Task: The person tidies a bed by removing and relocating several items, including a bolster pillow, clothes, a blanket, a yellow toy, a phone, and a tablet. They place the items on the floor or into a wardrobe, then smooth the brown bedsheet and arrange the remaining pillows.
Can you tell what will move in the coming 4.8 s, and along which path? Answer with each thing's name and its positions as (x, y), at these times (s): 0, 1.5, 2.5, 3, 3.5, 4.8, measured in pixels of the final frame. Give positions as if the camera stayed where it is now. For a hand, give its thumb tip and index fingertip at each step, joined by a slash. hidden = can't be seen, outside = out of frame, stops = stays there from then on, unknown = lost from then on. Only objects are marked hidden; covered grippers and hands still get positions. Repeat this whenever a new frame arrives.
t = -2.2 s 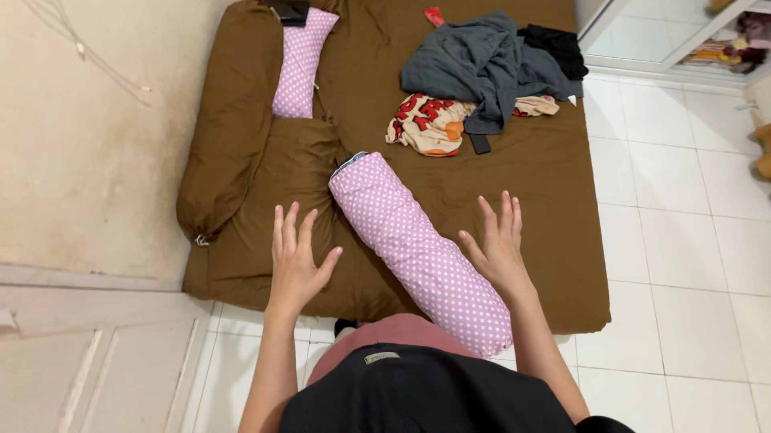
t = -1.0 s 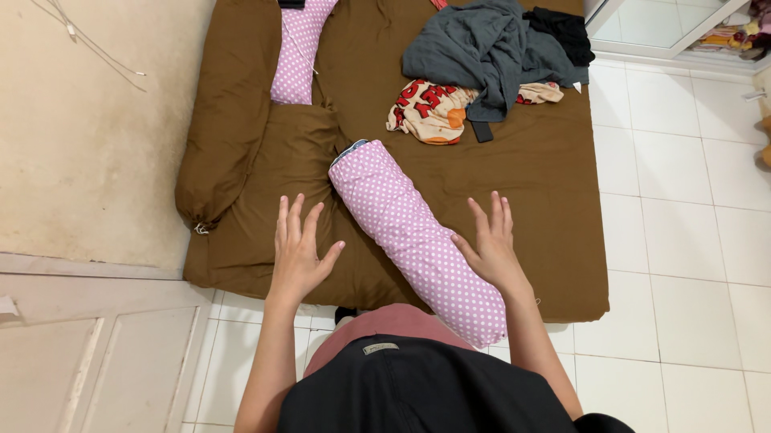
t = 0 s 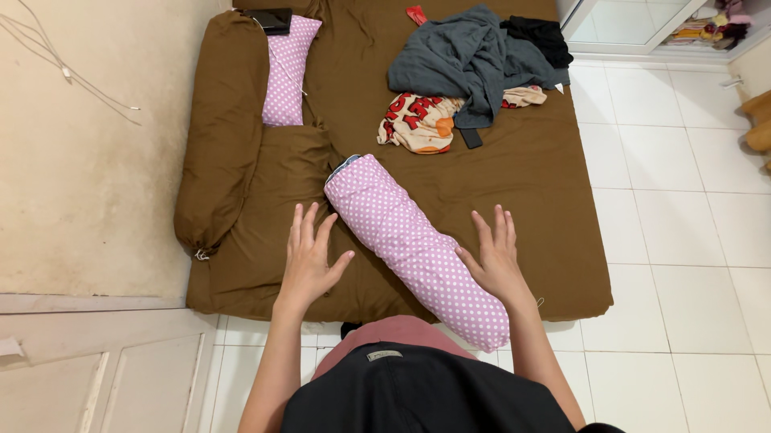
pink polka-dot bolster pillow: (416, 250) (416, 250) (416, 250) (420, 144) (467, 187) (755, 87)
left hand: (351, 254)/(334, 215) (372, 240)/(363, 197) (398, 204)/(375, 191) (381, 194)/(363, 194) (356, 175)/(359, 188) (669, 129)/(663, 138)
right hand: (457, 250)/(476, 213) (430, 229)/(448, 194) (419, 210)/(431, 176) (429, 208)/(434, 191) (499, 236)/(495, 229) (725, 154)/(696, 167)

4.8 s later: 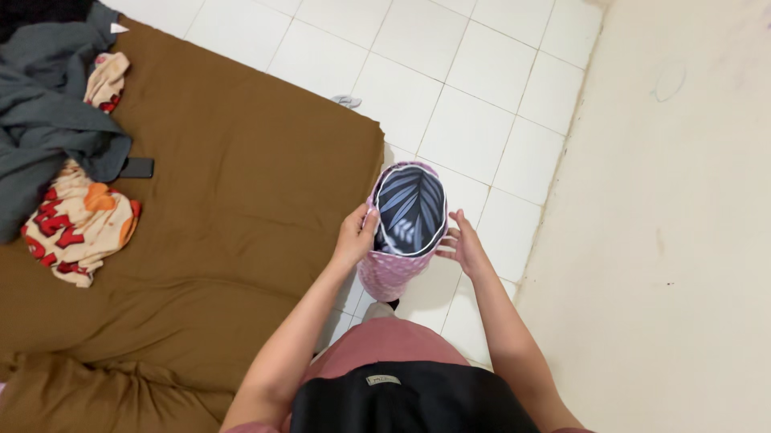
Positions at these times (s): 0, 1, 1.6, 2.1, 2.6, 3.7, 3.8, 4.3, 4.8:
pink polka-dot bolster pillow: (401, 229) (488, 148) (512, 138) (497, 128) (474, 154) (461, 74) (452, 73) (420, 98) (415, 131)
left hand: (379, 211)/(379, 222) (458, 118)/(456, 131) (508, 135)/(493, 127) (489, 93)/(486, 113) (482, 97)/(476, 118) (488, 78)/outside (464, 79)/(444, 15) (437, 142)/(425, 116) (423, 124)/(385, 75)
right hand: (463, 211)/(448, 214) (571, 107)/(565, 108) (603, 52)/(596, 53) (569, 61)/(562, 65) (494, 127)/(562, 92) (476, 54)/(463, 31) (463, 74)/(451, 52) (444, 140)/(426, 133) (436, 114)/(413, 62)

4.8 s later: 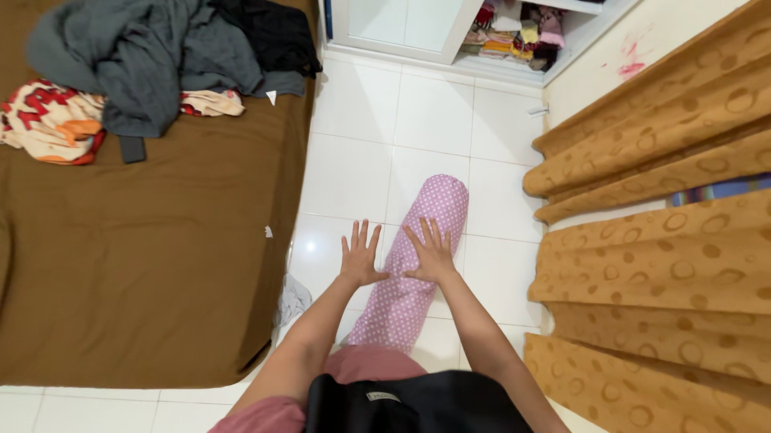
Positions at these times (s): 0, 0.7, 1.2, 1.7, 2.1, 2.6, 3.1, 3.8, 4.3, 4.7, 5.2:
black garment: (275, 34) (275, 34) (275, 34) (275, 34) (275, 34) (275, 34) (275, 34) (275, 34) (275, 34) (229, 72) (220, 79)
left hand: (389, 280)/(377, 224) (284, 242)/(238, 184) (251, 180)/(203, 127) (243, 110)/(189, 60) (244, 45)/(183, 0) (230, 1)/outside outside (166, 7)/(112, 2) (205, 45)/(174, 50) (228, 64)/(207, 75) (202, 45)/(168, 59)
right hand: (405, 278)/(406, 226) (336, 233)/(378, 185) (295, 181)/(328, 130) (311, 109)/(333, 55) (311, 30)/outside outside outside outside (190, 38)/(165, 28) (209, 60)/(184, 52) (195, 61)/(195, 63)

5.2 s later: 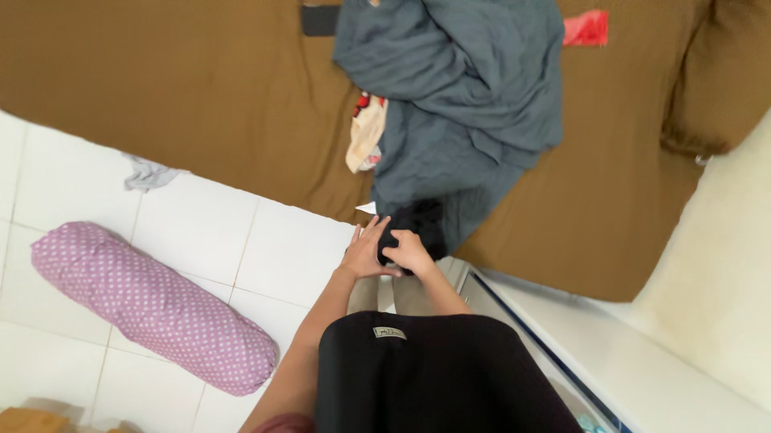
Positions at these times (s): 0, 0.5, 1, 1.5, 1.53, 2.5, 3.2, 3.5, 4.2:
black garment: (413, 231) (291, 232) (188, 330) (175, 348) (176, 346) (166, 332) stops
dark gray blanket: (452, 102) (452, 102) (452, 102) (452, 102) (452, 102) (452, 102) (452, 102) (452, 102) (445, 68)
left hand: (396, 276)/(387, 219) (270, 282)/(261, 266) (135, 400)/(117, 395) (148, 401)/(78, 415) (149, 398)/(78, 412) (244, 245)/(174, 195) (373, 212)/(360, 149) (393, 175)/(389, 112) (409, 144)/(405, 86)
right hand: (386, 251)/(391, 244) (308, 267)/(297, 251) (171, 323)/(150, 322) (156, 387)/(93, 384) (156, 385)/(93, 382) (268, 211)/(239, 157) (401, 175)/(422, 123) (413, 153)/(440, 100) (470, 87)/(468, 72)

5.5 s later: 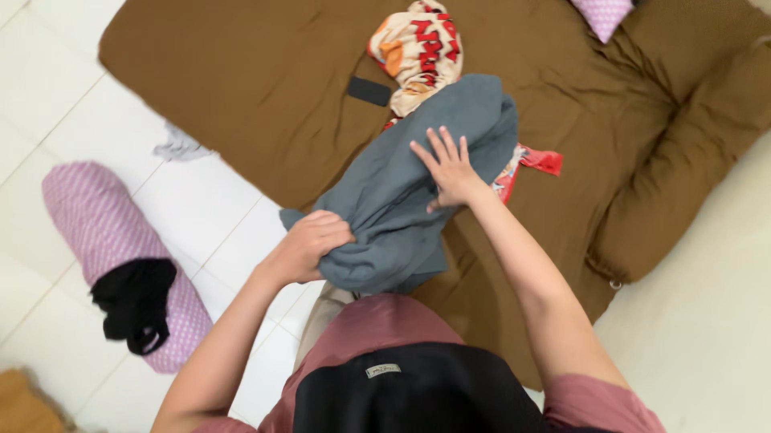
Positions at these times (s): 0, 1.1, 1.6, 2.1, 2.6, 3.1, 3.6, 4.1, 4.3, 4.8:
dark gray blanket: (404, 192) (223, 278) (183, 312) (92, 365) outside (117, 357) stops
left hand: (344, 267)/(349, 244) (190, 300)/(170, 288) (35, 372)/(7, 382) outside outside (118, 387)/(62, 391) (147, 363)/(92, 357) (244, 324)/(210, 297) (295, 317)/(273, 282) (389, 294)/(389, 253)
right hand: (433, 211)/(416, 143) (285, 272)/(233, 198) (309, 219)/(296, 206) (84, 369)/(50, 358) (10, 400)/outside (125, 337)/(107, 319) (159, 334)/(146, 291) (283, 275)/(284, 240) (352, 266)/(358, 236) (461, 264)/(477, 242)

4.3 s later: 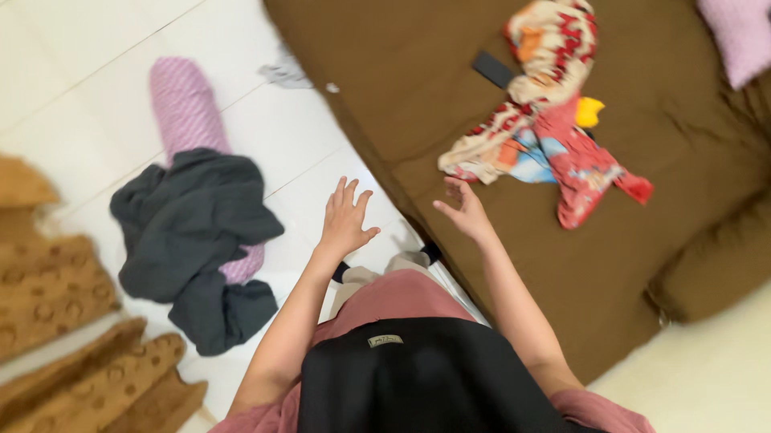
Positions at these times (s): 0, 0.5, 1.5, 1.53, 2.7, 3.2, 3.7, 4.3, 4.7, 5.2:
red and cream cartoon-print blanket: (548, 118) (548, 118) (548, 118) (606, 103) (596, 110) (668, 103) (416, 159) (310, 182) (210, 234) (133, 240)
left hand: (377, 231)/(369, 192) (467, 239)/(480, 202) (484, 171)/(485, 143) (485, 170)/(485, 142) (515, 177)/(511, 169) (538, 155)/(554, 142) (402, 149)/(393, 142) (312, 205)/(284, 195) (218, 237)/(192, 232) (115, 237)/(94, 231)
right hand: (437, 204)/(448, 180) (537, 236)/(556, 222) (526, 177)/(544, 168) (527, 176)/(545, 167) (503, 213)/(509, 189) (503, 183)/(529, 125) (426, 177)/(425, 162) (315, 204)/(305, 174) (219, 242)/(212, 220) (192, 253)/(171, 234)

